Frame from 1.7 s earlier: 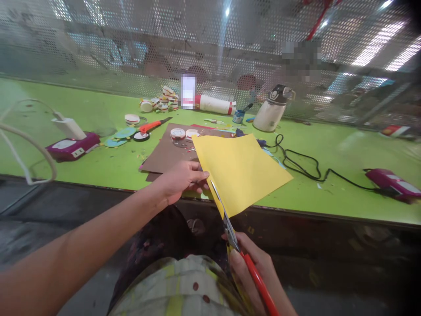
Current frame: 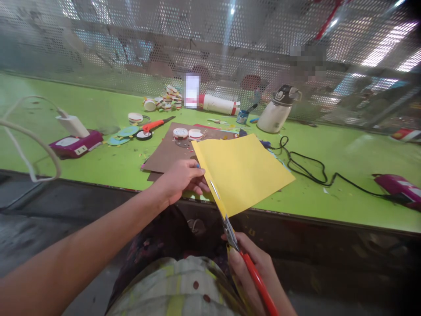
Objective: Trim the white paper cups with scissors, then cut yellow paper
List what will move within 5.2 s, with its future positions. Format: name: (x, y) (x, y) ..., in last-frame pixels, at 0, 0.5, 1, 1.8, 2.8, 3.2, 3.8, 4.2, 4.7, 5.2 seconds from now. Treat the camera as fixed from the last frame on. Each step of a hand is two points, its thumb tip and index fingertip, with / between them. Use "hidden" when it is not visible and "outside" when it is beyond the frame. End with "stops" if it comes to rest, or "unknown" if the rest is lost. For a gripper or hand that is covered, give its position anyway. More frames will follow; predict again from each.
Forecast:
large scissors with red and yellow handles: (239, 252) (240, 251) (239, 246) (236, 246) (230, 242) (232, 235) (232, 227) (233, 225) (231, 231) (230, 233)
left hand: (209, 173)/(209, 174) (210, 174)/(211, 175) (212, 174)/(210, 173) (207, 173)/(207, 173) (207, 177)/(204, 180) (204, 177)/(202, 181) (206, 178)/(201, 183) (205, 178)/(202, 182) (207, 180)/(205, 184) (206, 182)/(206, 185)
right hand: (229, 247)/(220, 243) (231, 245)/(221, 241) (230, 242)/(221, 239) (225, 242)/(219, 235) (217, 239)/(215, 229) (223, 230)/(215, 232) (224, 221)/(216, 227) (226, 218)/(216, 225) (221, 224)/(214, 231) (219, 227)/(212, 227)

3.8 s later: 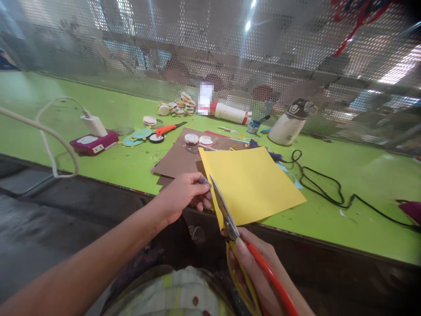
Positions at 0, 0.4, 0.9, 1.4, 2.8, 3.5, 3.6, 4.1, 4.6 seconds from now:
large scissors with red and yellow handles: (241, 243) (242, 241) (239, 247) (237, 248) (244, 249) (257, 245) (256, 245) (259, 242) (257, 239)
left hand: (216, 187)/(211, 192) (215, 187)/(212, 191) (217, 190)/(214, 193) (216, 191)/(215, 194) (215, 188)/(214, 192) (214, 177)/(213, 183) (212, 171)/(213, 178) (217, 171)/(218, 175) (218, 171)/(218, 175)
right hand: (233, 236)/(222, 240) (237, 233)/(223, 238) (230, 239)/(220, 244) (227, 241)/(218, 240) (236, 243)/(224, 243) (247, 242)/(242, 252) (246, 244)/(238, 245) (256, 239)/(245, 252) (254, 236)/(253, 261)

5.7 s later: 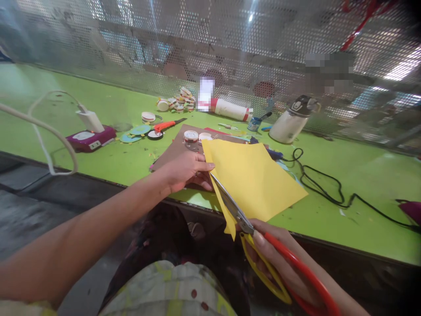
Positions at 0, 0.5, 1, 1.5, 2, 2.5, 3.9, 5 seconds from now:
large scissors with red and yellow handles: (256, 234) (254, 216) (243, 175) (238, 167) (237, 168) (237, 168) hidden (312, 196)
yellow paper sheet: (251, 179) (250, 169) (240, 151) (238, 149) (239, 148) (239, 149) (230, 147) (229, 143)
left hand: (218, 169)/(220, 171) (218, 157)/(222, 159) (212, 135)/(214, 137) (211, 132)/(212, 135) (210, 133)/(210, 136) (210, 134)/(212, 137) (203, 136)/(205, 137) (201, 137)/(194, 144)
right hand: (249, 232)/(249, 255) (247, 210)/(252, 234) (238, 168)/(239, 194) (234, 164)/(242, 187) (233, 165)/(238, 186) (233, 165)/(242, 188) unknown

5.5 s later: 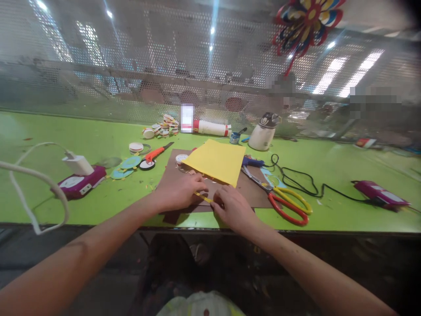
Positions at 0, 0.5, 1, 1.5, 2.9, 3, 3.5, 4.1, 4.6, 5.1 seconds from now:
narrow yellow paper strip: (206, 199) (220, 176) (221, 164) (219, 171) (219, 176) (219, 177) (222, 171) (217, 155) (215, 162) (213, 163)
left hand: (204, 196)/(206, 196) (218, 181)/(215, 182) (222, 166)/(221, 170) (225, 169)/(220, 173) (226, 178)/(220, 174) (227, 179)/(219, 175) (228, 179)/(219, 180) (210, 151)/(208, 155) (212, 151)/(210, 152) (213, 153)/(212, 154)
right hand: (213, 202)/(215, 206) (224, 173)/(227, 177) (225, 158)/(226, 163) (225, 160)/(227, 163) (223, 159)/(227, 165) (223, 159)/(227, 164) (226, 154)/(229, 161) (228, 152)/(230, 158) (219, 164)/(221, 168) (216, 167)/(219, 171)

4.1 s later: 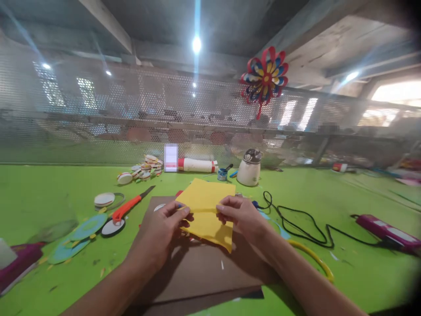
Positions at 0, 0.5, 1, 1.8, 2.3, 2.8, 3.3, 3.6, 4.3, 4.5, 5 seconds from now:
narrow yellow paper strip: (203, 210) (201, 221) (199, 223) (199, 227) (198, 227) (199, 228) (199, 229) (200, 229) (199, 232) stops
left hand: (193, 208)/(191, 214) (196, 209)/(193, 210) (198, 211)/(196, 212) (198, 213)/(199, 215) (197, 212)/(197, 215) (202, 222)/(197, 214) (198, 213)/(197, 218) (200, 216)/(199, 216) (198, 211)/(197, 213) (196, 210)/(196, 214) (194, 207)/(195, 209)
right hand: (216, 208)/(219, 213) (205, 228)/(209, 231) (202, 232)/(206, 236) (202, 236)/(207, 238) (201, 232)/(207, 241) (202, 230)/(209, 240) (205, 238)/(208, 241) (206, 238)/(207, 242) (204, 243)/(208, 248) (203, 244)/(207, 247) (201, 247)/(204, 249)

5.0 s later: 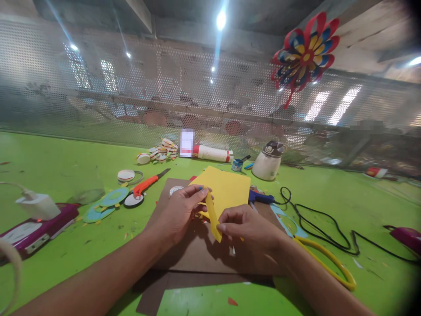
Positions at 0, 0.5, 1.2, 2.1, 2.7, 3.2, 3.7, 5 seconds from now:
narrow yellow paper strip: (213, 217) (212, 216) (214, 206) (213, 220) (215, 228) (217, 230) (215, 233) (216, 240)
left hand: (212, 191)/(212, 193) (206, 186)/(208, 188) (205, 190)/(203, 191) unknown
right hand: (217, 229)/(219, 232) (217, 231)/(219, 235) (225, 221)/(226, 220) (229, 207)/(229, 210) (226, 202)/(229, 215) (223, 208)/(229, 220) (229, 195)/(229, 213) (242, 189)/(241, 190)

